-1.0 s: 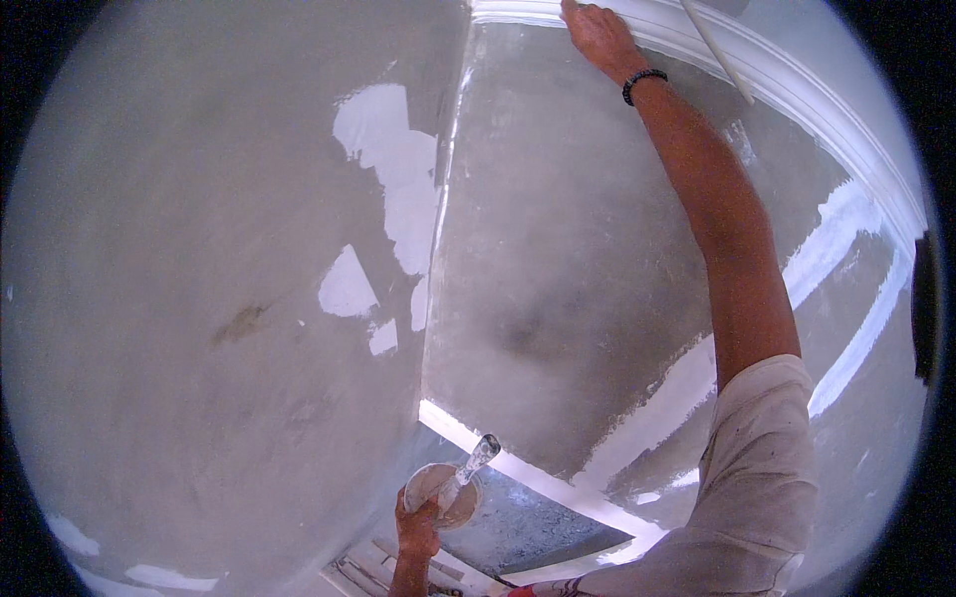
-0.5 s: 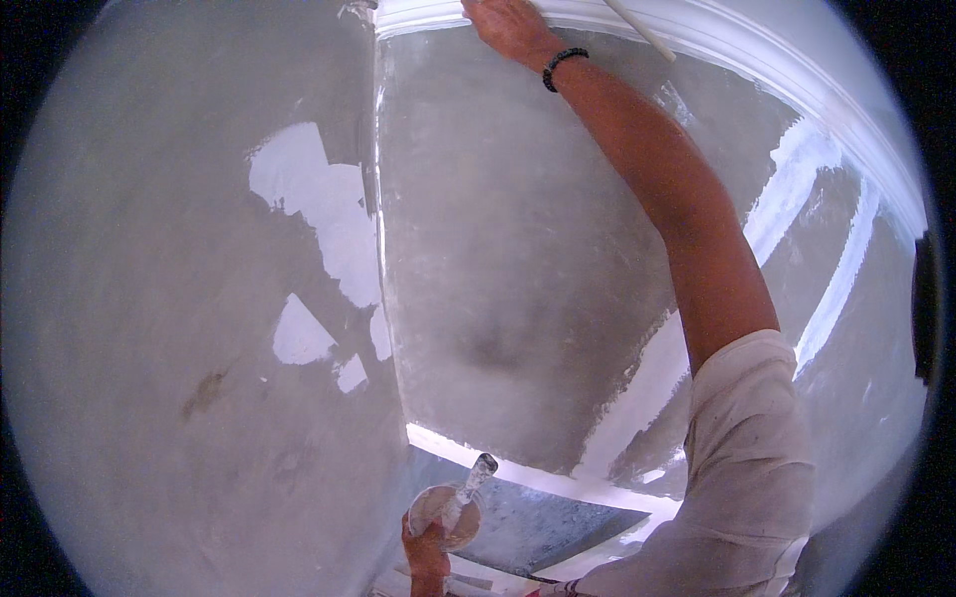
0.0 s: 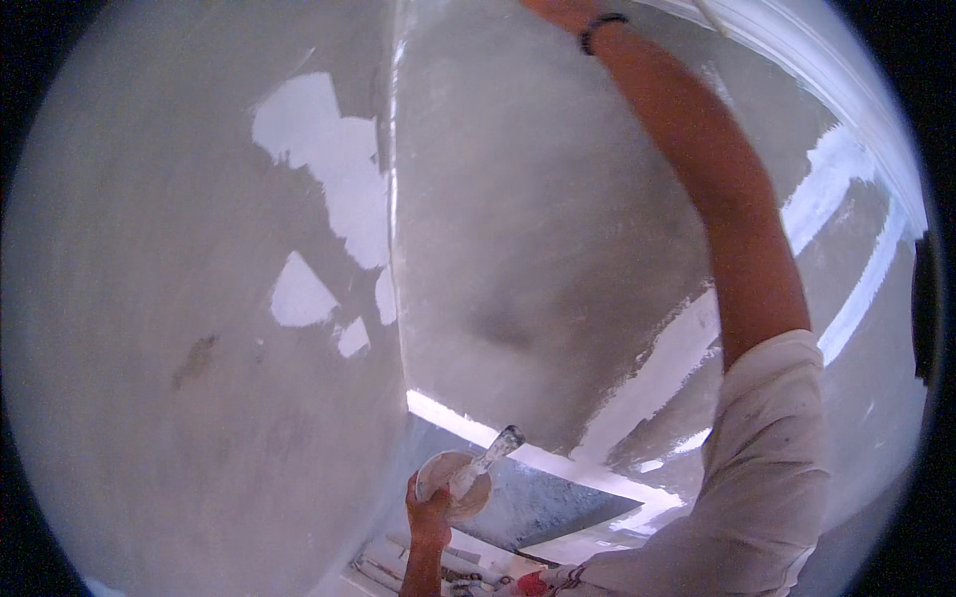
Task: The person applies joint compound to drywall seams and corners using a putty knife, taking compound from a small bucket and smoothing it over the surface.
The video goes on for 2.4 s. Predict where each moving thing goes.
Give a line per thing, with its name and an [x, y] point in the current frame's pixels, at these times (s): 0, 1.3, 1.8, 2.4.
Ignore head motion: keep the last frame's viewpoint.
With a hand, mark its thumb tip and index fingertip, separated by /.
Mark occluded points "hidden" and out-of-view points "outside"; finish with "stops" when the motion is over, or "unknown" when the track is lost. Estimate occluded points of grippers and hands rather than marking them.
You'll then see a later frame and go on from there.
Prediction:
small bucket of joint compound: [453, 487] [555, 501] [651, 534] [708, 559]
compound-covered putty knife: [485, 460] [582, 495] [668, 536] [718, 572]
left hand: [448, 488]/[431, 468] [557, 500]/[554, 480] [656, 532]/[649, 514] [711, 557]/[710, 543]
right hand: outside [623, 580]/[626, 577] outside outside

